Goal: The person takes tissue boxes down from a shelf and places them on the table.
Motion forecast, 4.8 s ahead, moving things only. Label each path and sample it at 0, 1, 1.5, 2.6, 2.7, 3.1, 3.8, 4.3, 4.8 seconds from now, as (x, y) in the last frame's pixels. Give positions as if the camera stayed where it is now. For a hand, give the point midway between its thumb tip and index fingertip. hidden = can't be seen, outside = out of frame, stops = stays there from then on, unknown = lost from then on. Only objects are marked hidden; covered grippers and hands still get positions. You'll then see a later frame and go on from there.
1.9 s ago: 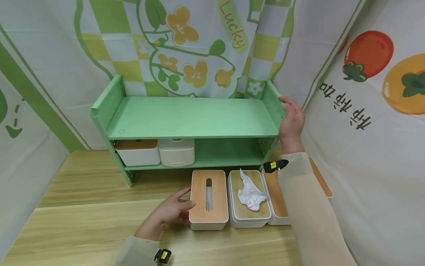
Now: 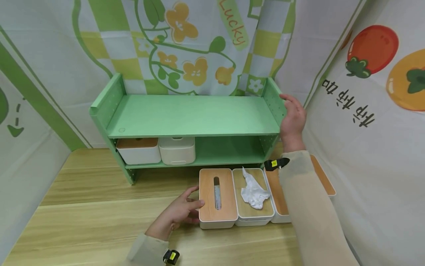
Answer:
left hand: (198, 192) (195, 190) (189, 169) (192, 153) (193, 148) (194, 146) (196, 154) (193, 154) (166, 151)

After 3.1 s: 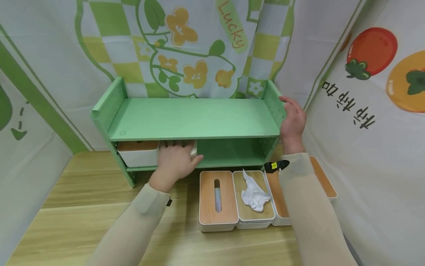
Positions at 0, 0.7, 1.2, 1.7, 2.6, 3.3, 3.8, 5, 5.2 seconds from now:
all-white tissue box: (179, 149) (180, 153) (181, 156) (181, 157) (180, 159) (181, 163) (179, 170) (172, 185) (171, 188)
left hand: (194, 148) (196, 156) (193, 156) (166, 154) (160, 160) (163, 168) (162, 177) (153, 196) (152, 198)

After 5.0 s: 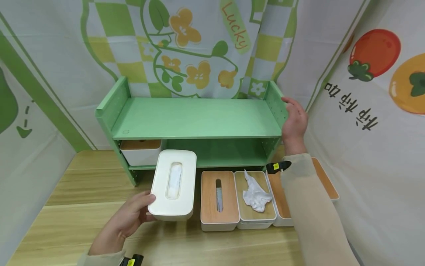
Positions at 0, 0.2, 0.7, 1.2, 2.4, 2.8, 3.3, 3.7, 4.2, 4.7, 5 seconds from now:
all-white tissue box: (174, 184) (173, 188) (168, 192) (156, 202) (145, 210) (147, 208) (163, 203) (173, 200) (180, 200) (183, 202) (183, 202)
left hand: (156, 195) (155, 197) (151, 203) (136, 212) (124, 216) (126, 210) (142, 205) (153, 200) (160, 200) (164, 202) (165, 203)

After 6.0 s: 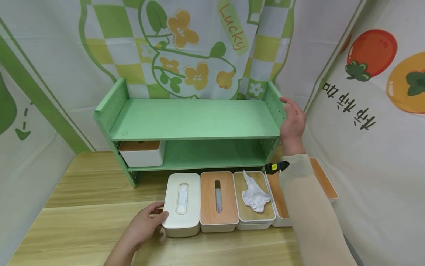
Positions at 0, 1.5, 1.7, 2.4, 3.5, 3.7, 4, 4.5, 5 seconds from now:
left hand: (163, 205) (155, 155) (155, 153) (160, 156) (159, 158) (160, 157) (161, 157) (159, 157) (125, 154)

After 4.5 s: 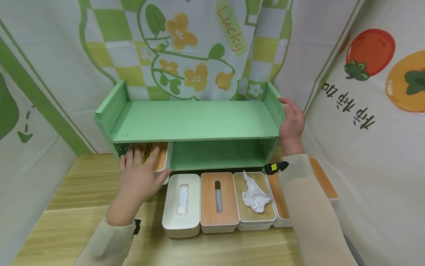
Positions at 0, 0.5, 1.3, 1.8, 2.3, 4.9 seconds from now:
left hand: (159, 158) (125, 156) (123, 163) (127, 159) (128, 165) unknown

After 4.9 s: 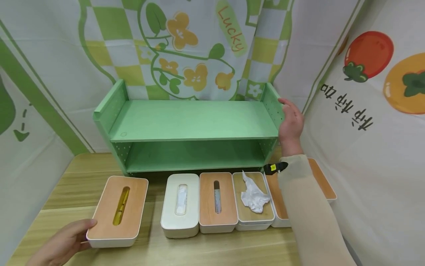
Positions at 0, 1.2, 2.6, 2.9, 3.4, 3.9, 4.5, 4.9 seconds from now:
wood-lid tissue box with yellow slot: hidden (131, 210) (143, 206) stops

